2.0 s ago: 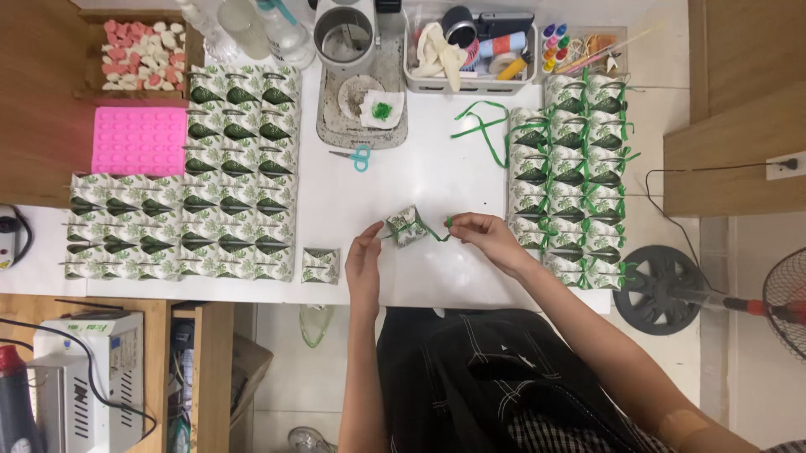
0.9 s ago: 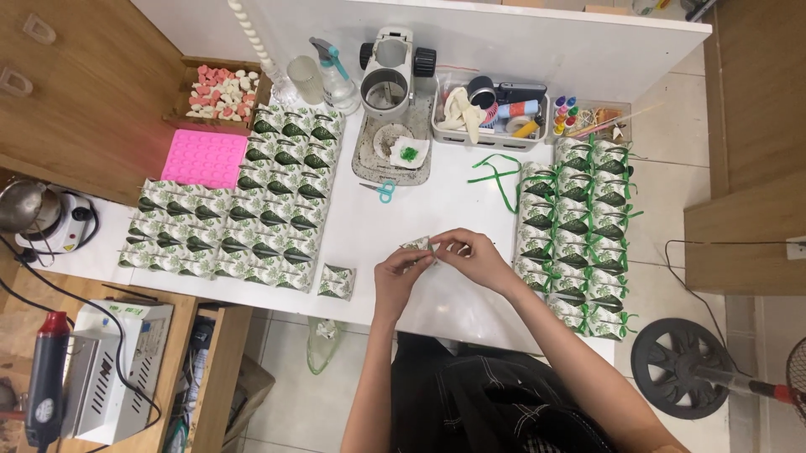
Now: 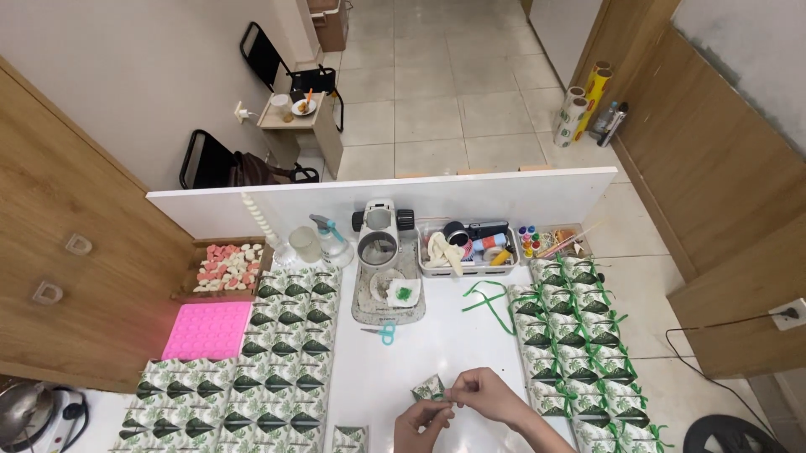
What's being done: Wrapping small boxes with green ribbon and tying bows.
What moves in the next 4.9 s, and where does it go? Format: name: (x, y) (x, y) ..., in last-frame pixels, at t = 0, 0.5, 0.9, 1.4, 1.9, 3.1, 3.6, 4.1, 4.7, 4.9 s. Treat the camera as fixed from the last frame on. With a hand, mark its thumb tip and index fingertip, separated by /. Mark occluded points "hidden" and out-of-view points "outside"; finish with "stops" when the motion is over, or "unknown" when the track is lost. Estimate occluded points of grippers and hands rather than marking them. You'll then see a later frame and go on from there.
small leaf-patterned gift box: (428, 390) (432, 392) (412, 377) stops
green ribbon: (441, 398) (443, 403) (426, 384) (438, 405) (435, 424) (444, 431) (440, 431) (440, 431) stops
left hand: (448, 413)/(449, 407) (435, 401)/(437, 401) (437, 428)/(435, 428) outside outside outside outside/(443, 450) (429, 440)/(429, 452) (408, 424)/(406, 432) (401, 423)/(399, 430)
right hand: (448, 399)/(456, 407) (454, 412)/(462, 419) (453, 394)/(451, 386) (446, 440)/(443, 424) outside/(454, 431) outside (452, 446)/(454, 452) (450, 436)/(452, 442) (469, 432)/(472, 434) (471, 433)/(475, 436)

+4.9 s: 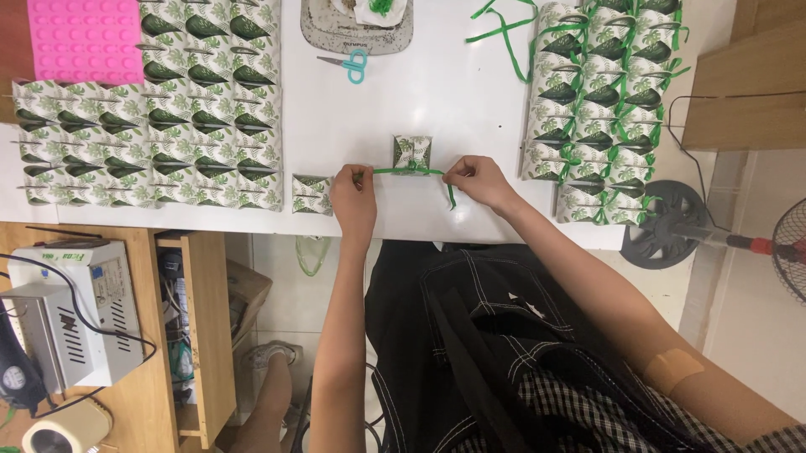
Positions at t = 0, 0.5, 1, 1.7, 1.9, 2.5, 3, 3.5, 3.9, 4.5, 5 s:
small leaf-patterned gift box: (412, 152) (413, 153) (421, 149) (419, 148) (421, 143) (428, 137) (422, 140) (420, 140) (420, 139) (430, 138) (431, 136)
green ribbon: (413, 170) (414, 169) (425, 161) (425, 162) (428, 160) (435, 155) (432, 155) (431, 161) (425, 168) (433, 170) (431, 175)
left hand: (368, 167)/(366, 174) (366, 166)/(365, 174) (382, 176)/(379, 182) (421, 187)/(418, 189) (417, 183)/(412, 183) (424, 164)/(427, 162) (427, 163)/(429, 153) (426, 165)/(422, 164) (432, 171)/(429, 161) (426, 175)/(427, 166) (427, 181)/(431, 172)
right hand: (446, 179)/(448, 181) (456, 169)/(460, 171) (468, 155)/(469, 154) (442, 162)/(443, 153) (445, 174)/(444, 162) (449, 165)/(442, 146) (441, 154)/(433, 147) (437, 162)/(436, 154) (431, 171)/(430, 163) (434, 163)/(428, 159) (435, 171)/(428, 166)

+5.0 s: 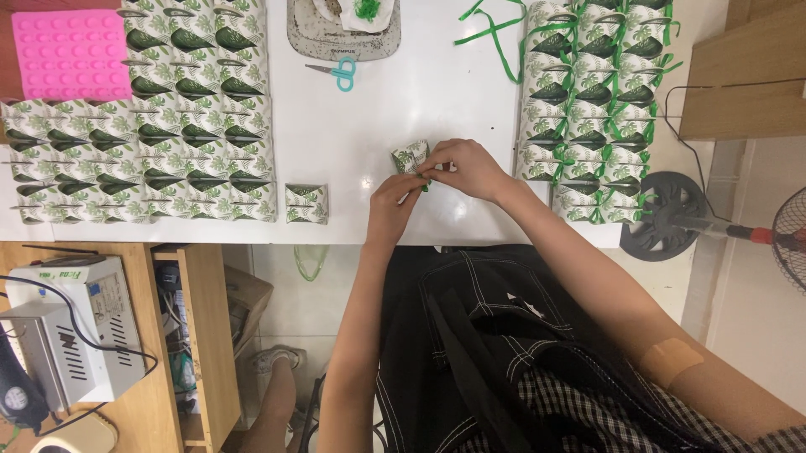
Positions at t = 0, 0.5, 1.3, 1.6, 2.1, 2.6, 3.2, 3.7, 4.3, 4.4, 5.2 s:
small leaf-patterned gift box: (411, 159) (413, 159) (416, 159) (420, 160) (420, 161) (421, 162) (421, 165) (418, 165) (421, 179) stops
left hand: (420, 187)/(423, 178) (420, 177)/(411, 164) (421, 185)/(420, 179) (421, 183)/(418, 177) (423, 182)/(420, 178) (422, 179)/(419, 176) (419, 189)/(414, 183) (408, 189)/(409, 181) (405, 185)/(404, 179) stops
right hand: (427, 177)/(420, 173) (428, 168)/(431, 169) (429, 184)/(431, 179) (430, 185)/(427, 176) (430, 174)/(432, 170) (429, 174)/(428, 175) (427, 187)/(425, 185) (421, 186)/(414, 176) (420, 168)/(412, 165) (417, 173)/(409, 170) (415, 165)/(420, 161)

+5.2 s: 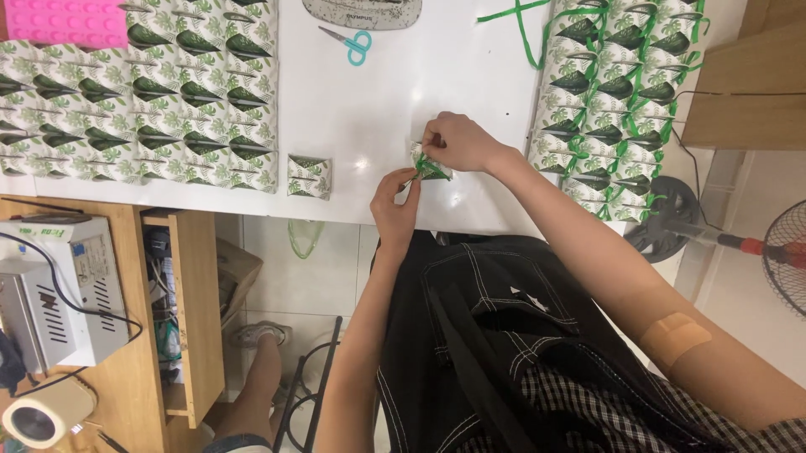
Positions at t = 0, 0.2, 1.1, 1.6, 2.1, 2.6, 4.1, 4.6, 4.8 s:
small leaf-patterned gift box: (431, 161) (431, 161) (432, 161) (438, 160) (440, 159) (425, 141) (430, 137) stops
green ribbon: (423, 165) (421, 166) (423, 161) (430, 160) (432, 171) (430, 154) (439, 145) stops
left hand: (416, 179)/(413, 170) (418, 182)/(415, 176) (417, 183)/(415, 177) (427, 187)/(408, 168) (418, 147)/(417, 131) (436, 163)/(391, 120) (439, 149)/(422, 118) stops
right hand: (426, 150)/(431, 147) (427, 147)/(430, 145) (436, 136)/(441, 135) (436, 135)/(435, 124) (459, 160)/(463, 150) (453, 149)/(464, 130) (467, 140)/(459, 146) (456, 159)/(454, 149) (458, 150)/(456, 147)

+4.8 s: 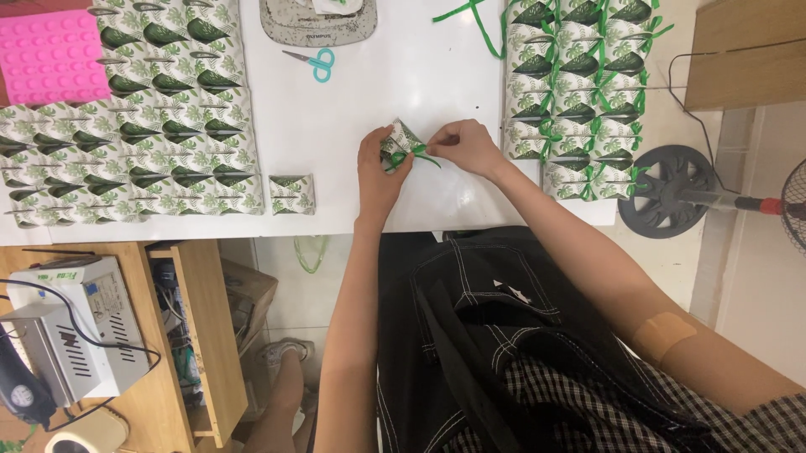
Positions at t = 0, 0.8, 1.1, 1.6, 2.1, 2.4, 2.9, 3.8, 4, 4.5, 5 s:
left hand: (409, 156)/(389, 127) (418, 152)/(393, 129) (416, 148)/(386, 128) (417, 154)/(390, 129) (417, 158)/(395, 129) (417, 168)/(396, 122) (409, 170)/(395, 144) (399, 166)/(395, 161) (399, 164)/(394, 161) (398, 163)/(395, 164) (407, 175)/(388, 152)
right hand: (431, 151)/(430, 148) (414, 187)/(407, 183) (409, 174)/(398, 178) (423, 178)/(423, 184) (419, 190)/(421, 192) (433, 201)/(433, 185) (431, 153)/(412, 128) (430, 152)/(424, 147) (431, 149)/(425, 146) (432, 150)/(427, 148) (437, 149)/(423, 127)

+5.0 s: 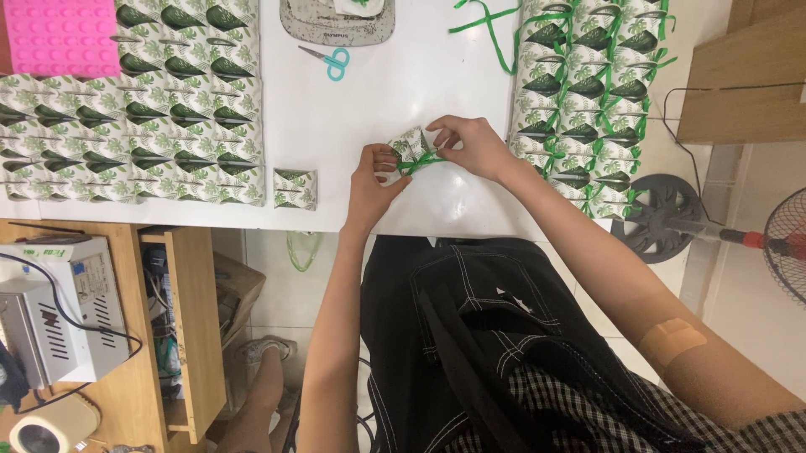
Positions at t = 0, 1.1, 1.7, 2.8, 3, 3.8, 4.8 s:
green ribbon: (419, 161) (422, 172) (429, 175) (423, 177) (417, 171) (425, 167) (428, 168)
small teal-handled scissors: (329, 60) (329, 60) (337, 75) (361, 101) (424, 173) (417, 206) (416, 205)
left hand: (409, 177)/(392, 154) (427, 179)/(402, 139) (414, 214)/(389, 188) (388, 194)/(400, 195) (388, 190)/(398, 186) (402, 191)/(399, 182) (404, 195)/(401, 183)
right hand: (441, 155)/(429, 132) (431, 149)/(428, 139) (358, 87)/(356, 70) (380, 110)/(379, 107) (428, 183)/(421, 191) (415, 205)/(429, 222) (416, 203)/(426, 217)

